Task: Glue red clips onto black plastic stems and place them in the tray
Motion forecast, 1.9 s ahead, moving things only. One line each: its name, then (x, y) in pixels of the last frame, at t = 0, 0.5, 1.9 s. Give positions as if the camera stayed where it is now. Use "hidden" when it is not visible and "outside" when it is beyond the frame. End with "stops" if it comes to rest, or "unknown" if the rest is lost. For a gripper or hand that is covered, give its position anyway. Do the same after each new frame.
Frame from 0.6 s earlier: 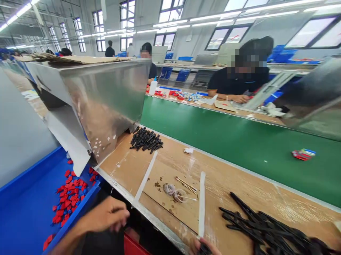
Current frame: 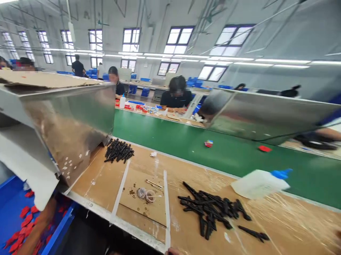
black plastic stem: hidden (150, 243) (153, 250)

